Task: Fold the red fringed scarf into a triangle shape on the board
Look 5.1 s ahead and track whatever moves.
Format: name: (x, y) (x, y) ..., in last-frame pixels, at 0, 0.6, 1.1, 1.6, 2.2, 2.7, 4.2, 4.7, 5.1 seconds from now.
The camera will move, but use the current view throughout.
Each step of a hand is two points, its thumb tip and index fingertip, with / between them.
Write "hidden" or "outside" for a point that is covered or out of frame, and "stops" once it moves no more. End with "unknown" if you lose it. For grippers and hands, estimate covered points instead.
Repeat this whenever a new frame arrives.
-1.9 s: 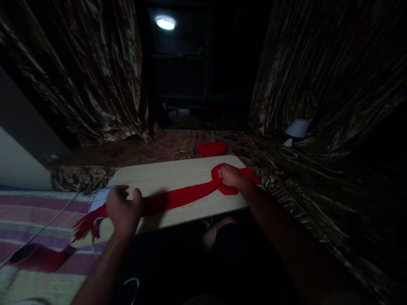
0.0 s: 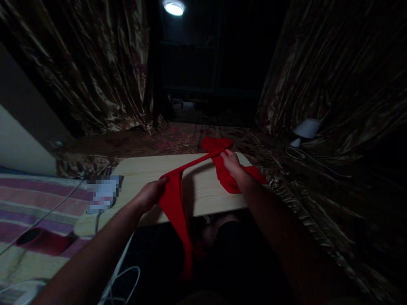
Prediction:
red fringed scarf: (197, 161) (192, 174) (184, 153) (185, 160) stops
left hand: (168, 177)/(171, 187) (168, 178)/(168, 180) (157, 161)/(157, 154) (161, 164)/(159, 157) (162, 165)/(161, 159) (161, 170)/(161, 167) (166, 172)/(167, 160) (166, 172)/(165, 159) (166, 173)/(170, 167)
right hand: (220, 151)/(217, 150) (207, 163)/(208, 165) (201, 150)/(199, 148) (200, 160)/(200, 157) (202, 159)/(200, 159) (202, 159)/(200, 159) (195, 170)/(195, 157) (192, 168)/(195, 158) (194, 171)/(196, 160)

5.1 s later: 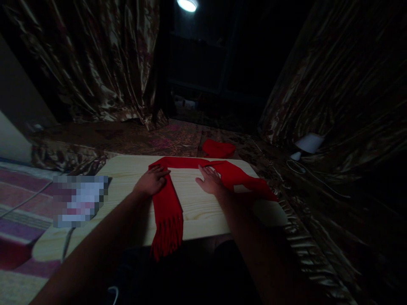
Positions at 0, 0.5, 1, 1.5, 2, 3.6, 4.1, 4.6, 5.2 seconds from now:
red fringed scarf: (191, 163) (192, 163) (195, 163) (198, 162) (197, 166) (200, 170) (200, 171) (199, 170) (197, 169)
left hand: (165, 178)/(170, 171) (167, 177)/(167, 169) (167, 177)/(166, 169) (169, 176)/(159, 159) (169, 176)/(162, 163) (168, 176)/(162, 164) (169, 175)/(161, 164) (169, 176)/(163, 165) (169, 176)/(167, 163)

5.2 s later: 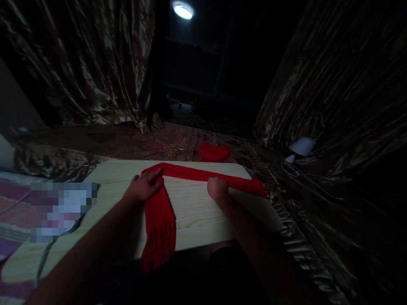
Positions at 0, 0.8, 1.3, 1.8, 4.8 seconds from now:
red fringed scarf: (191, 174) (189, 166) (186, 166) (187, 167) (196, 167)
left hand: (161, 181)/(160, 168) (162, 181)/(154, 168) (162, 182)/(155, 169) (162, 182)/(155, 169) (173, 174)/(171, 165)
right hand: (212, 181)/(210, 181) (202, 173)/(201, 165) (196, 174)/(198, 166) (220, 161)/(221, 158) (243, 172)/(249, 168)

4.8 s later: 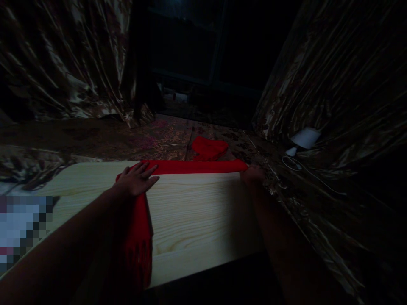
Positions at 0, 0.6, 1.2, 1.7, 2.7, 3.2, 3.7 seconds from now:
red fringed scarf: (186, 167) (181, 167) (187, 166) (189, 167) (181, 174) (184, 172) (188, 172)
right hand: (240, 171)/(247, 166) (246, 169)/(246, 170) (285, 165)/(286, 162) (257, 177)/(264, 178) (213, 148)/(214, 148) (229, 147)/(227, 146) (232, 175)/(231, 174)

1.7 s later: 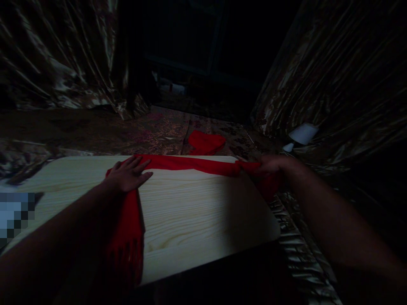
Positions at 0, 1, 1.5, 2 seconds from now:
red fringed scarf: (184, 163) (174, 170) (177, 168) (182, 168)
right hand: (253, 173)/(260, 174) (208, 143)/(209, 143) (225, 142)/(224, 141) (228, 171)/(227, 170)

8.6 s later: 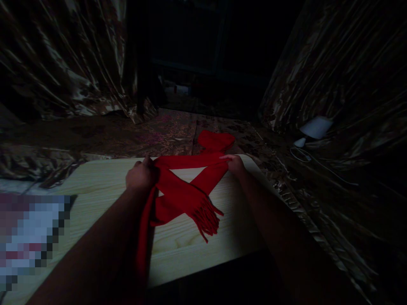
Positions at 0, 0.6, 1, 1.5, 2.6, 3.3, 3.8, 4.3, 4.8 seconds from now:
left hand: (157, 167)/(151, 164) (158, 169)/(148, 167) (152, 169)/(141, 162) (172, 187)/(171, 174) (169, 182)/(166, 175) (164, 182)/(162, 179) (167, 182)/(165, 179) (168, 181)/(165, 173) (168, 183)/(165, 173)
right hand: (228, 163)/(219, 158) (215, 175)/(211, 171) (193, 195)/(190, 185) (192, 189)/(198, 174) (205, 190)/(200, 179) (188, 198)/(195, 193) (180, 212)/(187, 201) (175, 208)/(183, 200) (174, 213)/(187, 191)

